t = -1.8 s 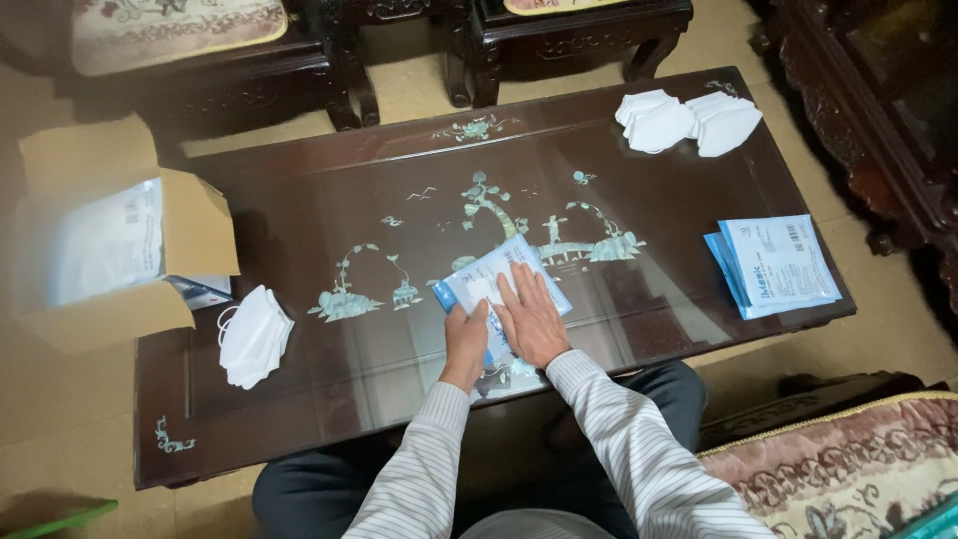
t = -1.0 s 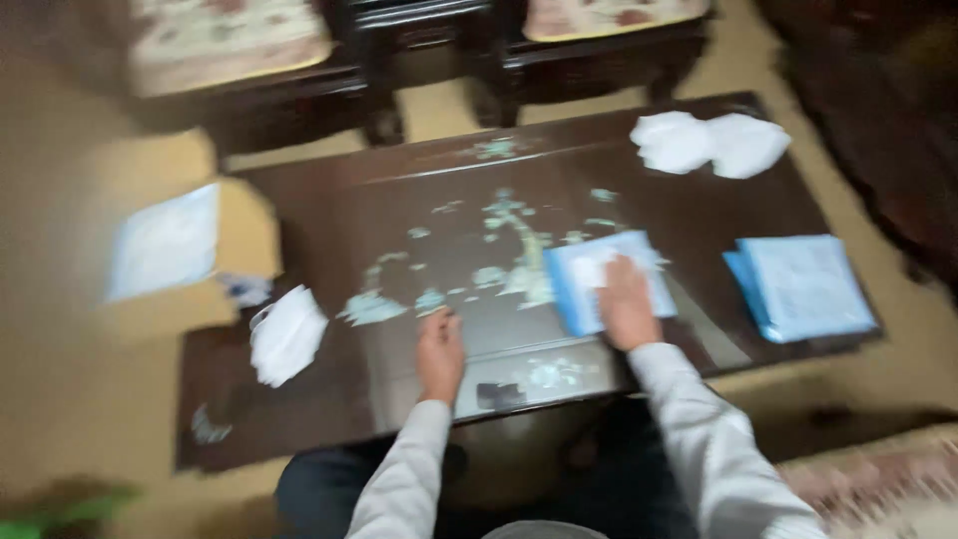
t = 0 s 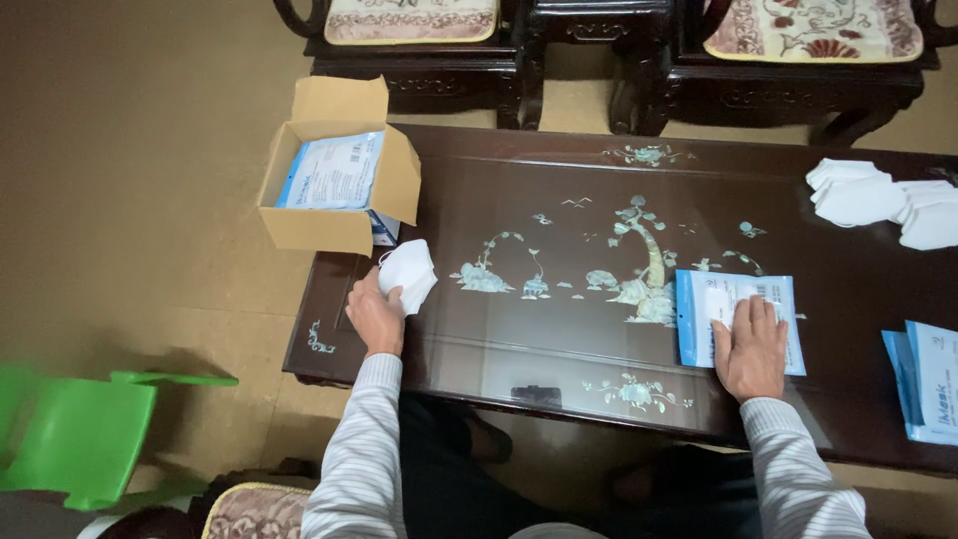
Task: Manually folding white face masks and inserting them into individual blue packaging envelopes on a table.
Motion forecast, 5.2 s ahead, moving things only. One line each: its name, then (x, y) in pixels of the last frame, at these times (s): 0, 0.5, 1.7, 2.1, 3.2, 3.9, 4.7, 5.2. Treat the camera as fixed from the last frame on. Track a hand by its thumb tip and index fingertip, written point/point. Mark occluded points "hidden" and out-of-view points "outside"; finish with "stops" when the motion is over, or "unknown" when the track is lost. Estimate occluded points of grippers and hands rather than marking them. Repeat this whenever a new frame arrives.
blue mask packaging envelope: (739, 322) (737, 323) (738, 323) (738, 323) (741, 321) (629, 327) stops
white folded face mask: (407, 274) (485, 266) (587, 292) (586, 326) (586, 318) (582, 319) hidden hidden
left hand: (396, 291)/(374, 268) (469, 281)/(463, 275) (580, 313)/(577, 310) (571, 315)/(576, 307) (585, 305)/(578, 304) (572, 316)/(568, 315) (622, 324)/(608, 323) (614, 321)/(602, 318)
right hand: (717, 324)/(742, 301) (708, 325)/(753, 301) (596, 309)/(595, 313) (607, 317)/(602, 308) (694, 323)/(702, 324) (591, 338)/(597, 338) (621, 330)/(638, 298) (616, 331)/(630, 300)

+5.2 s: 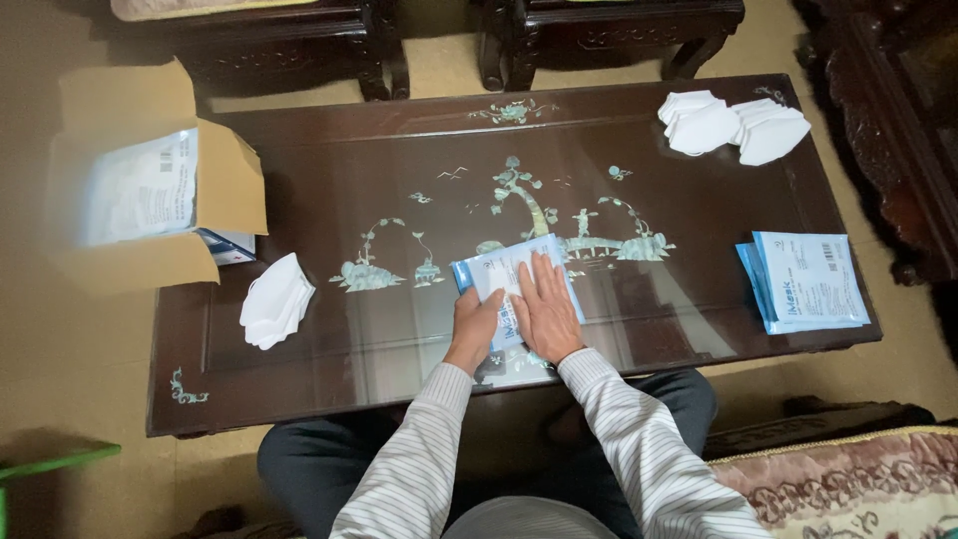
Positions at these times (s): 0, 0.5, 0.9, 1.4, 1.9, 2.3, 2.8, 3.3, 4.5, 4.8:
blue mask packaging envelope: (518, 292) (517, 293) (607, 261) (638, 256) stops
white folded face mask: (275, 298) (275, 298) (275, 298) (275, 298) (278, 291) (278, 291) (380, 266) (470, 267) (478, 293) (473, 285)
left hand: (507, 289)/(498, 286) (459, 287)/(449, 282) (451, 292)/(439, 278) (446, 288)/(434, 276) (272, 309)/(238, 296) (274, 309)/(232, 291) (368, 284)/(357, 289) (455, 279)/(452, 278) (472, 296)/(470, 285) (420, 260)/(459, 264)
right hand: (512, 298)/(520, 263) (503, 300)/(515, 266) (594, 263)/(610, 237) (622, 257)/(643, 233) (621, 260)/(639, 239) (622, 259)/(641, 237) (619, 258)/(641, 234) (619, 257)/(656, 232) (504, 272)/(487, 275) (493, 277)/(500, 266)

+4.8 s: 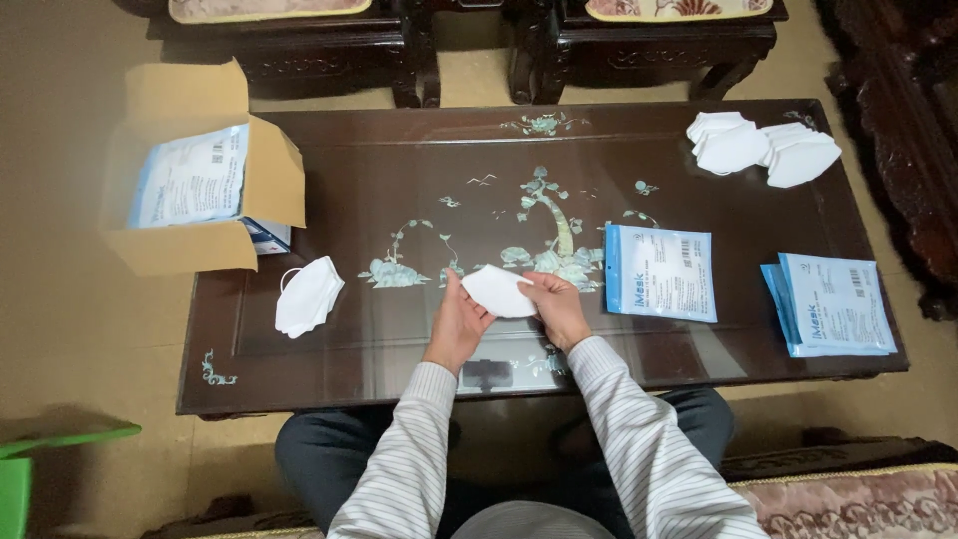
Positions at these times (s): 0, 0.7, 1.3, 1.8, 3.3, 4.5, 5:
blue mask packaging envelope: (660, 273) (662, 273) (606, 276) (543, 298) (536, 295) (646, 269) (643, 270)
white folded face mask: (498, 292) (502, 292) (520, 299) (501, 298) hidden hidden hidden
left hand: (451, 264)/(486, 270) (499, 282)/(490, 281) (517, 287)/(511, 284) (487, 290)/(485, 292) (532, 282)/(518, 282) (469, 287)/(466, 281) (312, 292)/(285, 284)
right hand: (518, 285)/(525, 275) (611, 278)/(639, 264) (589, 290)/(593, 290) (524, 307)/(534, 287) (528, 304)/(532, 270) (630, 274)/(645, 246) (631, 273)/(644, 253)

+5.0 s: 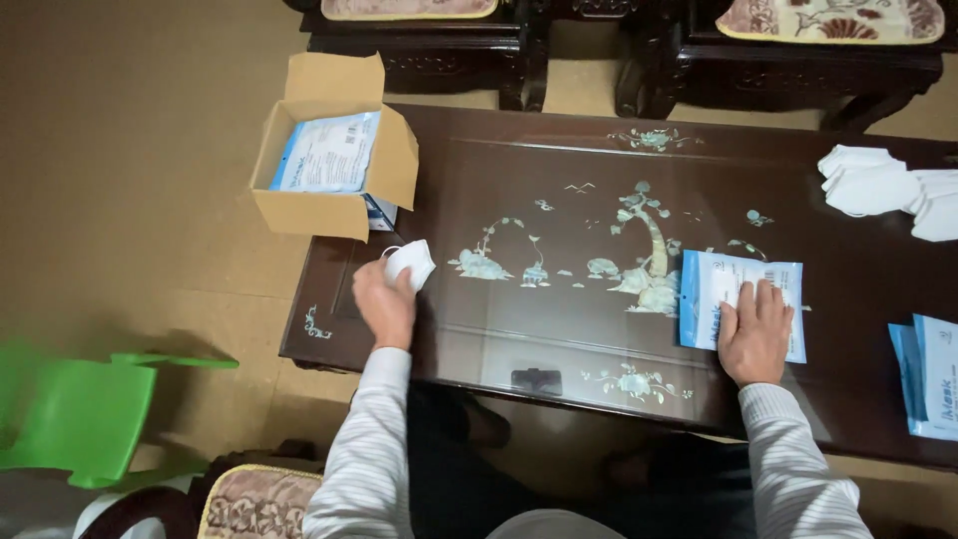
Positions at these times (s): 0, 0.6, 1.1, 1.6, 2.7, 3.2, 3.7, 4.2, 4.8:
blue mask packaging envelope: (741, 305) (740, 305) (741, 304) (741, 304) (741, 305) (741, 305) (741, 305) (742, 304) (681, 303)
white folded face mask: (409, 265) (405, 270) (403, 270) (405, 269) (587, 274) (588, 276) (586, 300) (588, 297) (616, 317)
left hand: (406, 270)/(384, 259) (403, 284)/(372, 278) (405, 285)/(373, 276) (403, 285)/(372, 268) (585, 289)/(575, 289) (586, 297)/(582, 293) (546, 264)/(579, 275) (588, 287)/(578, 286) (619, 306)/(609, 303)
right hand: (727, 306)/(745, 287) (725, 306)/(744, 285) (727, 306)/(743, 286) (721, 300)/(745, 280) (608, 289)/(605, 292) (599, 295)/(598, 297) (604, 295)/(610, 290) (687, 301)/(714, 290) (659, 317)/(664, 317)

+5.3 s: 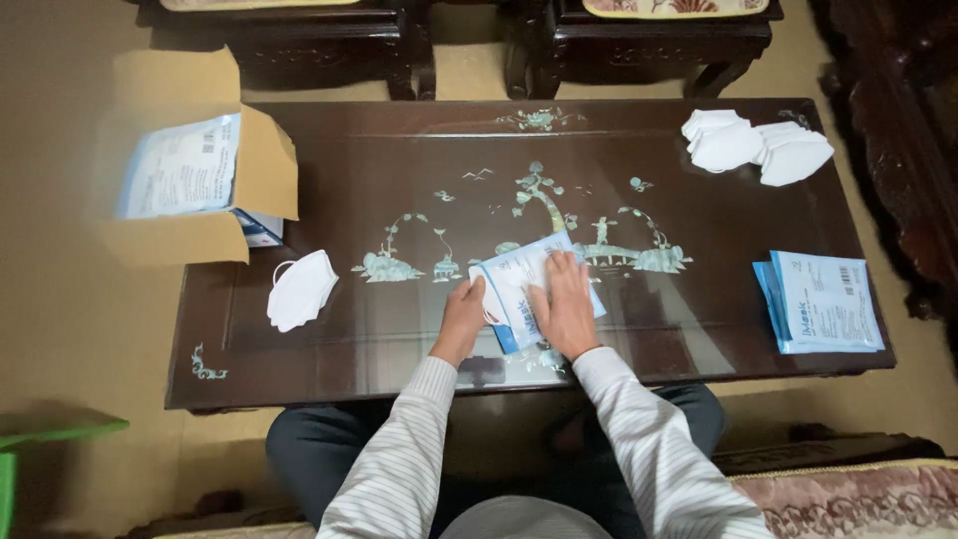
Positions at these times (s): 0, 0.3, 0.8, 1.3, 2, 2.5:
blue mask packaging envelope: (537, 292) (538, 290) (538, 290) (537, 291) (632, 274) (651, 273)
left hand: (488, 273)/(486, 281) (538, 280)/(504, 282) (518, 293)/(511, 298) (514, 287)/(507, 290) (458, 287)/(455, 282) (335, 284)/(331, 278)
right hand: (531, 287)/(546, 258) (534, 291)/(548, 258) (532, 294)/(542, 259) (529, 293)/(535, 262) (619, 272)/(633, 248) (640, 273)/(655, 253)

